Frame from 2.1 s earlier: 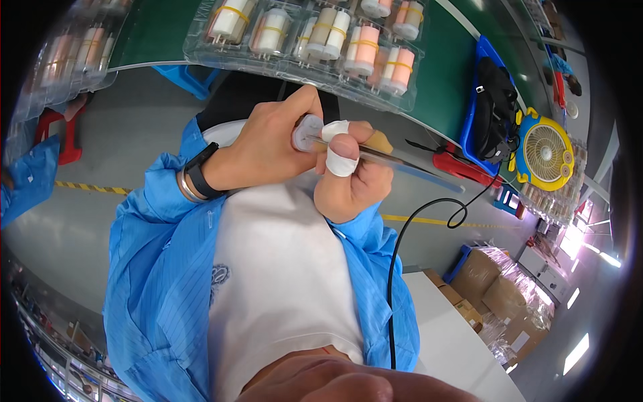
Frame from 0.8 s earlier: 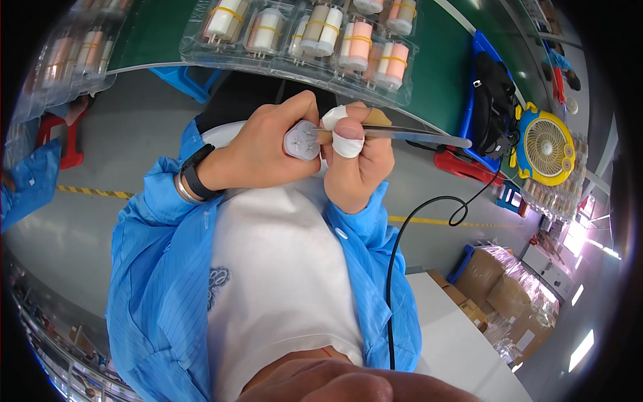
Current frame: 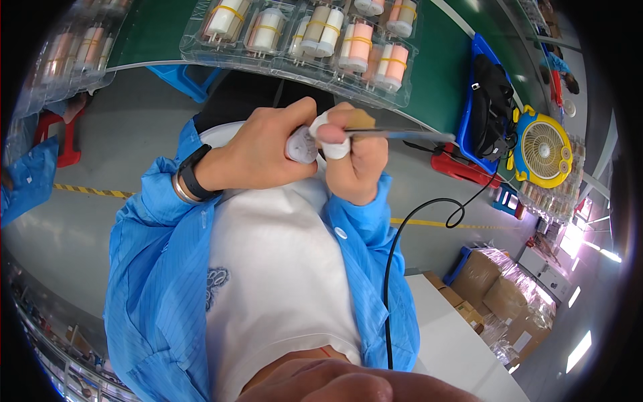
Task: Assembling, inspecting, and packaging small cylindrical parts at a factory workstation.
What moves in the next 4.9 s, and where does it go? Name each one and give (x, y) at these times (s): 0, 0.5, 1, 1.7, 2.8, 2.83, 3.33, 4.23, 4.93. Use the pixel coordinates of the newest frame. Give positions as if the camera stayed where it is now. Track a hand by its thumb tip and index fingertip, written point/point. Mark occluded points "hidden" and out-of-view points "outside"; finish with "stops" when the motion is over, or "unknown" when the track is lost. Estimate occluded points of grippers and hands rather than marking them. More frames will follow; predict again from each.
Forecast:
banded tube bundle with pale gray cap: (301, 146) (300, 139) (296, 140) (317, 133) (310, 137) stops
long metal tweezers: (376, 134) (383, 134) (374, 145) (408, 137) (385, 145) (385, 145) (386, 144) (385, 143) (385, 136)
left hand: (317, 162)/(312, 132) (313, 159)/(310, 133) (321, 165)/(307, 133) (328, 164)/(339, 118) (329, 153)/(317, 130) (329, 153)/(317, 131) (330, 154)/(318, 132) (329, 156)/(317, 134) (327, 164)/(326, 136)
right hand: (329, 130)/(326, 123) (333, 128)/(327, 124) (310, 137)/(311, 128) (375, 135)/(375, 121) (338, 130)/(337, 130) (340, 131)/(337, 130) (347, 130)/(344, 124) (342, 136)/(337, 126) (343, 133)/(331, 120)

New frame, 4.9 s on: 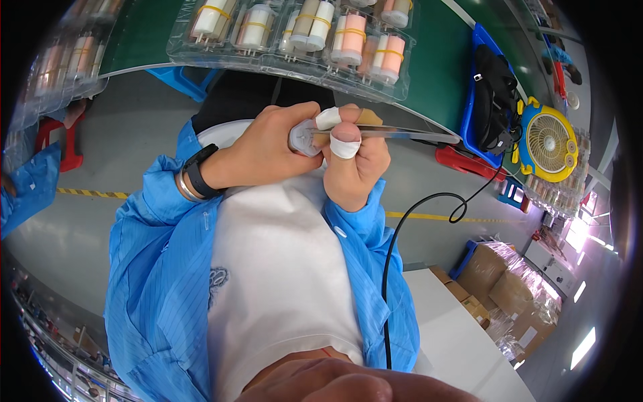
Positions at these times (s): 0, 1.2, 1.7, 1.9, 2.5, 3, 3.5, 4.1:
banded tube bundle with pale gray cap: (303, 138) (304, 136) (305, 140) (306, 139) (305, 140) (302, 151) (304, 142) (304, 147)
long metal tweezers: (382, 132) (391, 136) (384, 134) (385, 134) (385, 136) (367, 132) (380, 129) (372, 132)
right hand: (336, 131)/(326, 116) (361, 129)/(347, 113) (336, 131)/(333, 116) (347, 126)/(340, 115) (345, 127)/(340, 118) (312, 136)/(315, 131) (337, 123)/(330, 115) (319, 132)/(317, 127)

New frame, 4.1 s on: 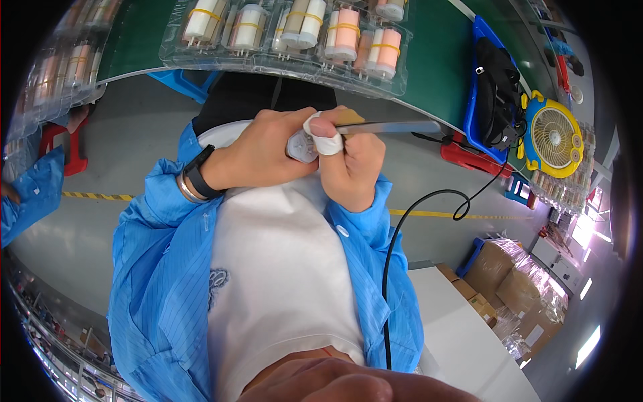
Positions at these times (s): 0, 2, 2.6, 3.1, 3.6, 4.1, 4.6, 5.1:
banded tube bundle with pale gray cap: (301, 146) (301, 135) (301, 135) (300, 137) (299, 138) (298, 144) (297, 111) (299, 111)
long metal tweezers: (369, 128) (372, 118) (371, 117) (376, 126) (375, 127) (353, 107) (417, 132) (425, 141)
left hand: (318, 159)/(323, 129) (320, 153)/(321, 131) (319, 153)/(320, 130) (322, 157)/(319, 133) (323, 158)/(320, 134) (319, 149)/(321, 124) (318, 146)/(326, 105) (331, 128)/(308, 91)
right hand: (314, 129)/(313, 125) (331, 116)/(325, 112) (330, 113)/(325, 110) (332, 122)/(327, 115) (329, 121)/(325, 116) (304, 125)/(305, 119) (401, 112)/(388, 98) (394, 114)/(379, 106)

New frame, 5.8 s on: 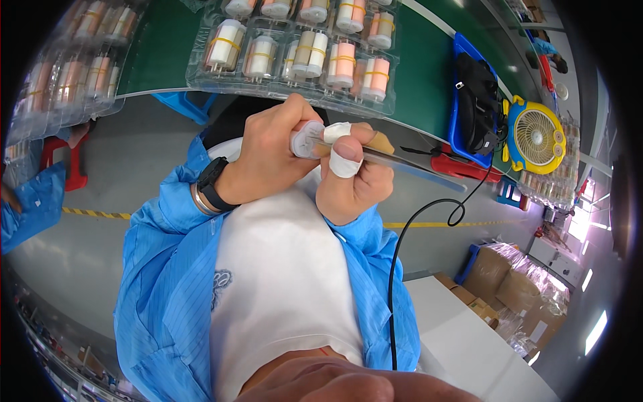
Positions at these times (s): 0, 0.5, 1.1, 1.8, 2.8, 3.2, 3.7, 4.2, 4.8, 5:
long metal tweezers: (385, 161) (374, 151) (372, 148) (375, 152) (377, 145) (379, 140) (384, 116) (375, 127) (381, 113) (389, 123)
right hand: (329, 140)/(331, 136) (321, 140)/(320, 129) (324, 132)/(317, 127) (327, 139)/(322, 129) (318, 134)/(325, 130) (328, 129)/(325, 124) (336, 113)/(329, 112) (313, 123)/(323, 127) (329, 119)/(324, 115) (338, 118)/(334, 111)

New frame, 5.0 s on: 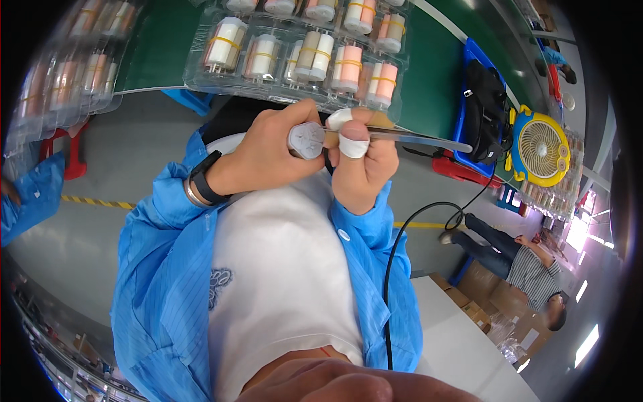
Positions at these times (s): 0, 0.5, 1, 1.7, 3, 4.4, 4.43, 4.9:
banded tube bundle with pale gray cap: (306, 141) (305, 144) (304, 148) (283, 122) (264, 106) (271, 113) (274, 109) (266, 109)
long metal tweezers: (394, 136) (381, 137) (360, 127) (439, 172) (427, 126) (398, 113) (412, 117) (419, 121)
left hand: (323, 157)/(316, 133) (321, 160)/(313, 135) (324, 153)/(314, 133) (308, 130)/(299, 117) (293, 100)/(274, 93) (298, 117)/(279, 102) (298, 116)/(282, 98) (283, 108)/(260, 90)
right hand: (341, 128)/(337, 119) (324, 129)/(328, 127) (318, 131)/(319, 128) (460, 290)/(418, 320) (470, 180)/(403, 234) (383, 102)/(361, 92) (406, 117)/(379, 102) (490, 299)/(482, 295)

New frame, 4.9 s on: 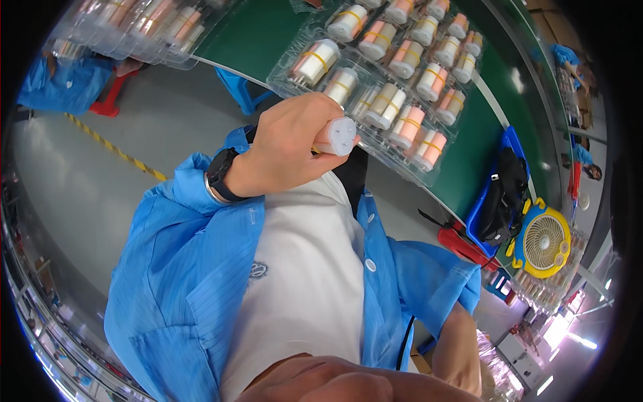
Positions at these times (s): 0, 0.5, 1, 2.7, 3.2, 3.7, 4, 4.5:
banded tube bundle with pale gray cap: (337, 137) (347, 128) (355, 141) hidden (338, 149) (355, 149) (355, 148) (348, 158)
long metal tweezers: (456, 192) (462, 198) (467, 204) (412, 186) (408, 181) (466, 199) (437, 192) (419, 194)
left hand: (349, 141)/(341, 119) (355, 136)/(358, 105) (367, 170)/(383, 119) unknown
right hand: (468, 357)/(463, 352) (457, 340)/(461, 342) (460, 197)/(460, 180) (371, 160)/(384, 152) (363, 151)/(375, 148) (460, 183)/(452, 161) (426, 176)/(413, 161) (387, 165)/(383, 158)

